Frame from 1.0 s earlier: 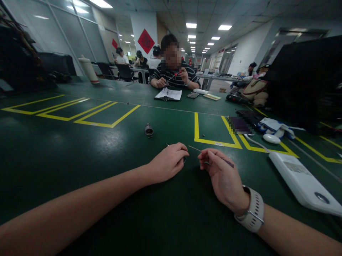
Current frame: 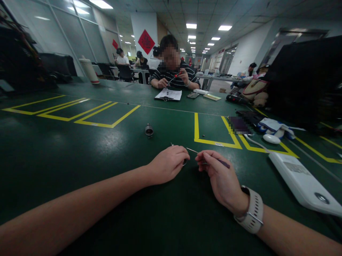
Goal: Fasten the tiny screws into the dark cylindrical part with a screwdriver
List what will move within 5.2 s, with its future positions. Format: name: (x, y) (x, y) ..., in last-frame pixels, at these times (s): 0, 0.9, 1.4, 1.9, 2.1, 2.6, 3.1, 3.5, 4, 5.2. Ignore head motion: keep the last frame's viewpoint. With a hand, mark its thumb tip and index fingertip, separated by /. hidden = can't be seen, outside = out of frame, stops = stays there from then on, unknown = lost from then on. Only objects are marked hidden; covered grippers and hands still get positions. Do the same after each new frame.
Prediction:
purple-handled screwdriver: (211, 156) (210, 157) (210, 159) (207, 164) (205, 167) (208, 167) (223, 168) (206, 181) (204, 185) (207, 181)
dark cylindrical metal part: (183, 162) (183, 169) (183, 173) (164, 159) (165, 157) (164, 154) (174, 165) (174, 165) (177, 168) (176, 172)
left hand: (182, 162)/(189, 162) (187, 169)/(190, 168) (186, 181)/(190, 174) (183, 191)/(188, 182) (182, 188)/(187, 187) (179, 185)/(189, 183) (176, 175)/(183, 164) (177, 175)/(184, 165) (179, 178)/(185, 167) (177, 179)/(187, 170)
right hand: (204, 153)/(200, 155) (203, 153)/(199, 156) (203, 155)/(198, 154) (198, 161)/(191, 157) (195, 165)/(189, 160) (198, 164)/(191, 162) (209, 159)/(207, 167) (194, 176)/(183, 172) (191, 182)/(185, 179) (193, 177)/(189, 186)

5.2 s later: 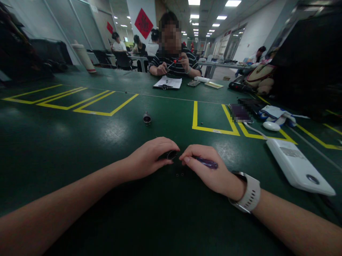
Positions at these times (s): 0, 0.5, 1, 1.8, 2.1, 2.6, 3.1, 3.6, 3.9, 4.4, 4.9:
purple-handled screwdriver: (199, 161) (201, 157) (209, 155) (208, 150) (186, 153) (186, 189) (212, 150) (215, 158) (210, 185) (205, 206) (201, 209)
dark cylindrical metal part: (170, 154) (171, 152) (171, 152) (169, 144) (147, 120) (153, 130) (157, 125) (170, 141) (171, 146) (176, 158) (176, 163)
tiny dark screw: hidden hidden hidden (174, 155) (174, 155) (174, 155) (174, 155) (190, 169) (188, 169) hidden hidden
left hand: (172, 161)/(181, 153) (172, 160)/(180, 150) (171, 158)/(179, 149) (169, 151)/(176, 138) (156, 125)/(154, 117) (160, 127)/(159, 124) (160, 126)/(161, 119) (169, 147)/(173, 132) (173, 151)/(175, 137) (180, 164)/(184, 149) (180, 166)/(185, 155)
right hand: (185, 157)/(180, 166) (187, 154)/(181, 161) (193, 151)/(189, 161) (198, 144)/(196, 154) (176, 157)/(169, 149) (183, 193)/(174, 193) (203, 141)/(197, 153) (202, 153)/(199, 165) (194, 175)/(194, 184) (188, 192)/(182, 189) (185, 191)/(181, 193)

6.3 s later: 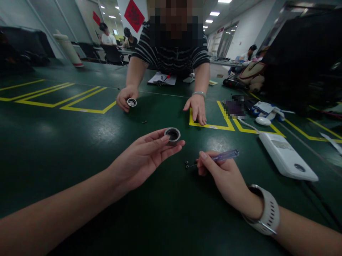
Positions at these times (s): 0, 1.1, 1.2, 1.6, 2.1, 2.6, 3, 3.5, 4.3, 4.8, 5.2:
purple-handled screwdriver: (216, 158) (218, 169) (215, 171) (220, 168) (216, 170) (215, 171) (221, 196) (210, 201) (202, 209) (204, 208) (219, 161)
dark cylindrical metal part: (172, 135) (182, 153) (184, 156) (187, 165) (179, 151) (176, 148) (181, 155) (178, 161) (177, 161) (177, 162) (166, 134)
tiny dark screw: (187, 166) (184, 174) (184, 174) (188, 176) (187, 178) (187, 173) (183, 157) hidden hidden hidden hidden
left hand: (170, 139)/(176, 131) (185, 155)/(187, 143) (188, 159)/(189, 146) (191, 172)/(195, 156) (182, 152)/(182, 142) (179, 151)/(179, 139) (183, 164)/(183, 147) (182, 163)/(186, 151) (181, 162)/(186, 148) (181, 161)/(186, 150) (172, 137)/(172, 131)
right hand: (199, 154)/(198, 168) (198, 164)/(196, 179) (196, 167)/(195, 181) (201, 163)/(200, 178) (196, 168)/(197, 185) (196, 165)/(196, 179) (200, 184)/(192, 184) (189, 188)/(184, 188) (186, 191)/(181, 189) (188, 192)/(180, 191) (205, 151)/(199, 165)

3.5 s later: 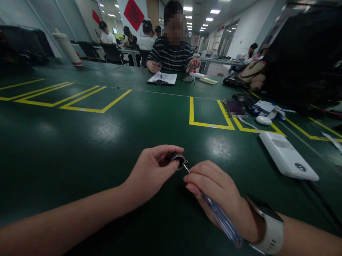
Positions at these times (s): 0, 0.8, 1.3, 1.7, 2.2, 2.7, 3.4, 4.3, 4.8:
purple-handled screwdriver: (209, 201) (201, 210) (203, 209) (219, 160) (218, 164) (220, 198) (209, 201) (209, 206) (216, 192)
dark cylindrical metal part: (177, 161) (177, 161) (176, 161) (165, 134) (170, 138) (177, 151) (182, 157) stops
tiny dark screw: (186, 161) (186, 161) (186, 161) (186, 162) (191, 168) (187, 153) hidden hidden hidden
left hand: (182, 163)/(185, 151) (180, 162)/(185, 148) (180, 161)/(186, 150) (171, 137)/(171, 130) (174, 143)/(173, 130) (182, 156)/(181, 141) (183, 162)/(183, 148) (181, 159)/(183, 154) (183, 159)/(185, 147)
right hand: (188, 188)/(183, 188) (185, 192)/(180, 189) (187, 193)/(179, 191) (204, 151)/(198, 164) (197, 154)/(198, 173) (205, 185)/(193, 189) (188, 187)/(183, 191) (188, 190)/(184, 193) (195, 178)/(188, 186)

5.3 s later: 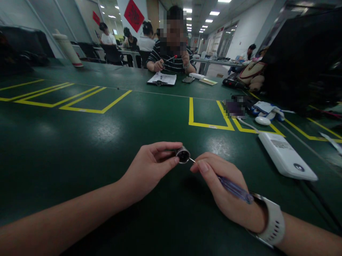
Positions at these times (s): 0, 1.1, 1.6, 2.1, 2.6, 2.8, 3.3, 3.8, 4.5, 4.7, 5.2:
purple-handled screwdriver: (220, 180) (224, 174) (214, 186) (211, 189) (207, 190) (206, 192) (205, 193) (205, 195) stops
right hand: (200, 165)/(192, 176) (205, 162)/(197, 177) (196, 176)/(187, 184) (193, 177)/(184, 183) (189, 178)/(183, 186) (189, 181)/(183, 187) (186, 180)/(186, 192) (187, 178)/(183, 190) (186, 180)/(182, 192) (186, 181)/(182, 191) (187, 182)/(184, 195)

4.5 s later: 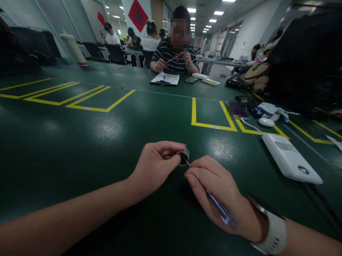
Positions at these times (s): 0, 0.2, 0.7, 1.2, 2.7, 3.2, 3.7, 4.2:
purple-handled screwdriver: (209, 194) (210, 195) (211, 195) (204, 200) (186, 142) (186, 137) stops
dark cylindrical metal part: (183, 156) (183, 157) (184, 157) (183, 157) (161, 135) stops
left hand: (185, 156)/(189, 149) (184, 157)/(189, 150) (184, 157)/(189, 149) (184, 158)/(187, 149) (169, 135)/(163, 137) (169, 137)/(164, 139) (171, 139)/(166, 141) (168, 138)/(165, 139)
right hand: (190, 179)/(186, 190) (191, 179)/(186, 189) (192, 180)/(188, 193) (187, 184)/(184, 193) (175, 140)/(168, 141) (183, 132)/(176, 134) (184, 134)/(176, 137) (187, 134)/(180, 137)

